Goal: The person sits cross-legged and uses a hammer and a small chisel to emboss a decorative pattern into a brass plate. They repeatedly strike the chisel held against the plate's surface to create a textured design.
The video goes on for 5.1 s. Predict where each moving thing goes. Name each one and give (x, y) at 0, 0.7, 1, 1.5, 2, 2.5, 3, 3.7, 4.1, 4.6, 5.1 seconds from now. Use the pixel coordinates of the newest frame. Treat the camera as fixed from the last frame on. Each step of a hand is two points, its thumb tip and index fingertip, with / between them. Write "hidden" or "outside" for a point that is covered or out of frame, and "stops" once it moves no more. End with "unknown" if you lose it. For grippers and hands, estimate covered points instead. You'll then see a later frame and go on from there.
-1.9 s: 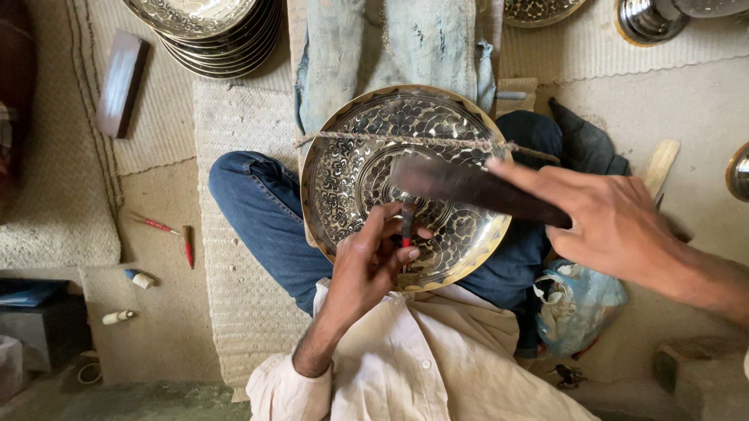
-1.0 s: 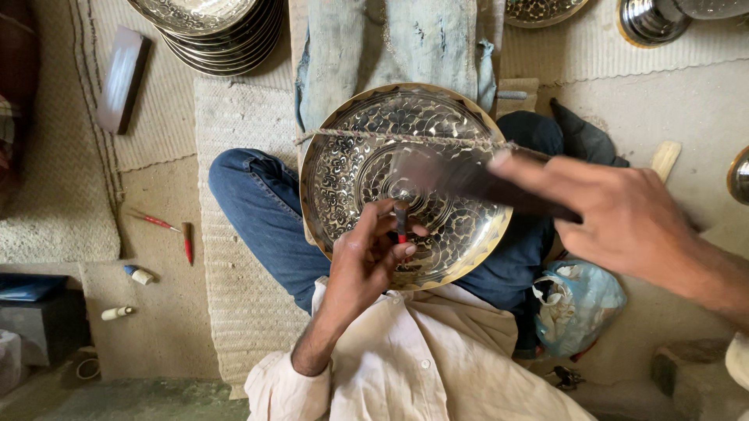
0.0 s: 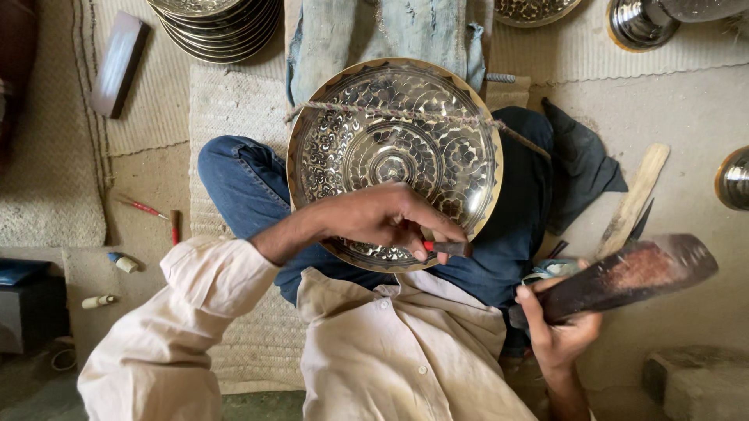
dark wooden mallet bar: (609, 284) (538, 302) (574, 309) (661, 347) (529, 262) (595, 256) (532, 265) (592, 261) (592, 276) (557, 249) (569, 231)
small chisel with red band: (445, 248) (446, 264) (450, 250) (453, 245) (452, 241) (456, 242) (451, 244) (455, 247) (450, 215) (449, 233) (450, 218)
left hand: (427, 262)/(472, 240) (435, 275)/(486, 274) (433, 260)/(479, 255) (433, 259)/(477, 237) (430, 249)/(476, 230) (430, 248)/(475, 232) (434, 252)/(477, 237) (430, 253)/(473, 240) (438, 239)/(469, 199) (432, 248)/(469, 218) (437, 237)/(466, 199)
right hand: (527, 290)/(571, 269) (532, 298)/(564, 294) (541, 303)/(585, 290) (572, 299)/(604, 311) (541, 293)/(576, 261) (549, 290)/(573, 259) (548, 292)/(574, 254) (541, 291)/(596, 252) (512, 260)/(529, 258) (535, 273)/(569, 245) (546, 266)/(603, 217)

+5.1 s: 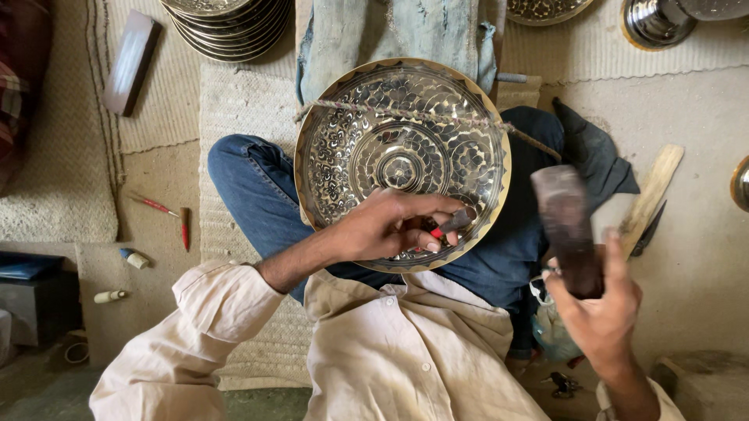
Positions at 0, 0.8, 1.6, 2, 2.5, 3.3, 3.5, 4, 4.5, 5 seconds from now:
dark wooden mallet bar: (572, 240) (584, 202) (581, 214) (578, 219) (537, 240) (596, 221) (589, 205) (541, 221) (604, 184) (534, 201)
small chisel with red band: (451, 225) (449, 223) (450, 229) (450, 232) (450, 235) (432, 212) (440, 221) (447, 226) (436, 214) (435, 215)
left hand: (436, 244)/(467, 206) (441, 242)/(466, 206) (439, 248)/(460, 212) (439, 250)/(462, 217) (439, 253)/(466, 220) (430, 236)/(436, 195) (434, 236)/(452, 200) (436, 245)/(459, 207) (433, 237)/(443, 197) (433, 235)/(442, 194)
right hand: (548, 275)/(607, 227) (553, 263)/(575, 204) (548, 268)/(588, 197) (550, 272)/(582, 204) (549, 271)/(562, 214) (525, 241)/(556, 223) (538, 238)/(575, 210) (547, 263)/(564, 195) (559, 239)/(609, 183) (544, 244)/(544, 166)

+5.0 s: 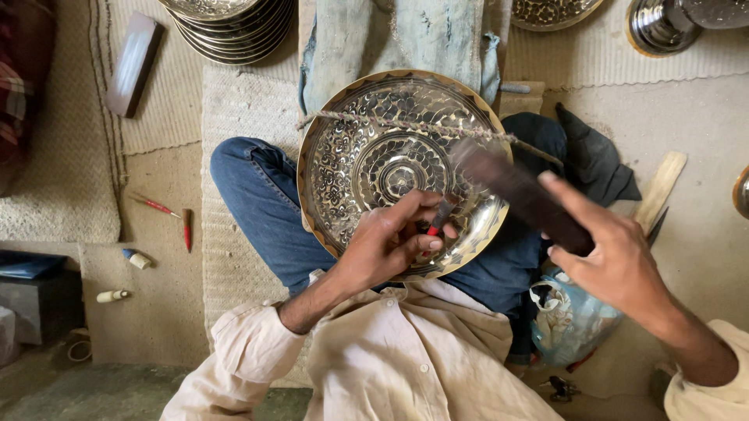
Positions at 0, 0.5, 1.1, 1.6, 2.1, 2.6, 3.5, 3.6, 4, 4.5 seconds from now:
dark wooden mallet bar: (538, 208) (550, 185) (563, 176) (527, 217) (561, 193) (565, 208) (540, 195) (553, 155) (530, 188) (517, 185)
small chisel with red band: (439, 221) (440, 221) (440, 222) (439, 225) (443, 226) (401, 204) (409, 217) stops
left hand: (437, 241)/(446, 200) (438, 241)/(445, 201) (440, 241)/(446, 199) (439, 243)/(446, 203) (440, 246)/(450, 205) (413, 219)/(410, 189) (414, 232)/(410, 199) (415, 231)/(410, 196) stops
right hand: (547, 251)/(549, 173) (548, 247)/(540, 177) (553, 247)/(560, 170) (553, 248)/(562, 172) (551, 251)/(567, 170) (528, 244)/(563, 197) (541, 209)/(534, 153) (551, 204)/(572, 134) (555, 212)/(510, 156) (550, 222)/(508, 146)

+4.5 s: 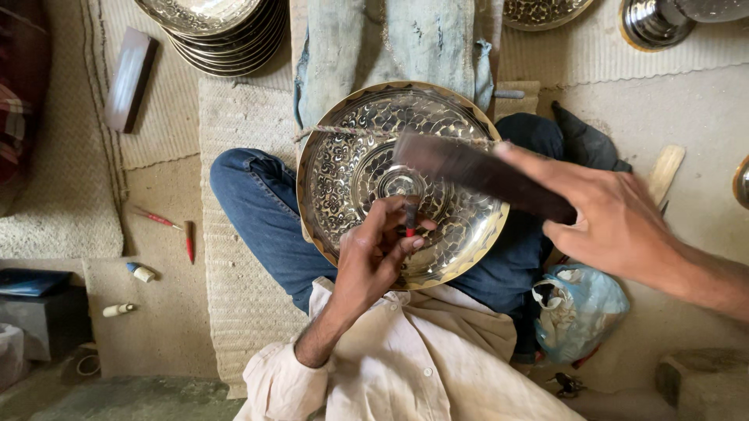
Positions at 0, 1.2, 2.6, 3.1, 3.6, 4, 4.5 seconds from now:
dark wooden mallet bar: (515, 187) (525, 194) (605, 112) (523, 153) (537, 191) (541, 193) (521, 163)
right hand: (549, 223)/(505, 150) (550, 216)/(511, 151) (548, 199)/(562, 127) (532, 205)/(508, 145) (547, 206)/(504, 149) (547, 213)/(509, 146) (548, 212)/(519, 135)

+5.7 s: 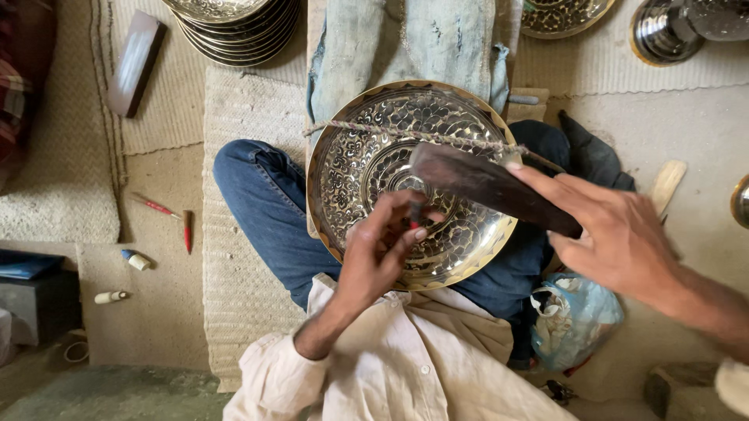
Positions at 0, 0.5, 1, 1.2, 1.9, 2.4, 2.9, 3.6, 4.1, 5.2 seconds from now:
dark wooden mallet bar: (527, 201) (609, 257) (658, 340) (579, 284) (541, 281) (604, 272) (555, 280) (642, 286) (566, 275) (551, 267)
small chisel with red band: (414, 216) (457, 239) (458, 255) (458, 257) (457, 258) (460, 260) (460, 260) (464, 246) (463, 242) (467, 252)
left hand: (422, 229)/(425, 196) (441, 259)/(477, 222) (443, 264)/(482, 244) (444, 263)/(483, 248) (428, 253)/(480, 248) (424, 257)/(481, 253) (420, 251)/(480, 251) (440, 255)/(487, 234) (445, 256)/(485, 230) (444, 257)/(489, 240)
right hand: (559, 232)/(528, 169) (536, 285)/(570, 268) (563, 311)/(621, 316) (543, 316)/(590, 280) (556, 316)/(582, 275) (563, 312)/(596, 266) (573, 310)/(599, 266) (575, 307)/(638, 272) (557, 298)/(601, 267) (559, 299)/(585, 255)

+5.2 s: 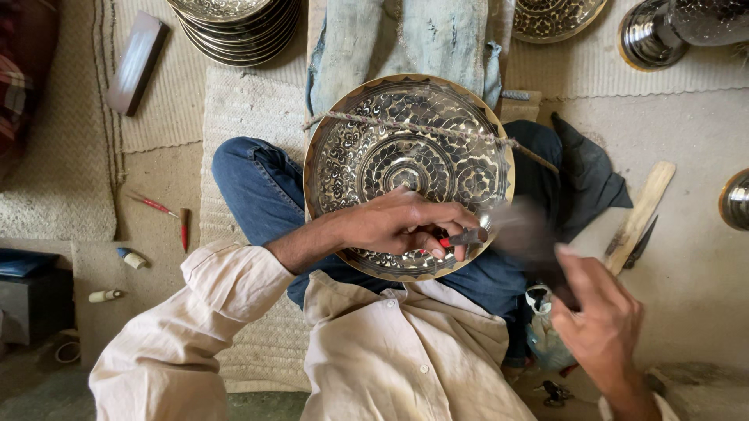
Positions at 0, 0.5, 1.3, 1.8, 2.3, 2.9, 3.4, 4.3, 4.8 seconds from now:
dark wooden mallet bar: (544, 257) (576, 250) (565, 253) (587, 249) (614, 261) (650, 176) (544, 220) (522, 159) (530, 196)
small chisel with red band: (461, 240) (462, 240) (461, 243) (461, 242) (438, 208) (428, 220) (433, 226) (416, 213) (419, 215)
left hand: (438, 246)/(482, 227) (445, 251)/(484, 225) (441, 251)/(483, 231) (442, 252)/(480, 233) (432, 227)/(450, 189) (429, 240)/(434, 200) (429, 245)/(441, 202) (421, 231)/(415, 191) (421, 233)/(416, 194)
right hand: (552, 290)/(577, 243) (552, 289)/(584, 236) (554, 290)/(584, 238) (557, 293)/(573, 248) (534, 265)/(564, 254) (569, 230)/(643, 171) (553, 239)/(536, 172) (539, 215)/(518, 133) (543, 223)/(510, 147)

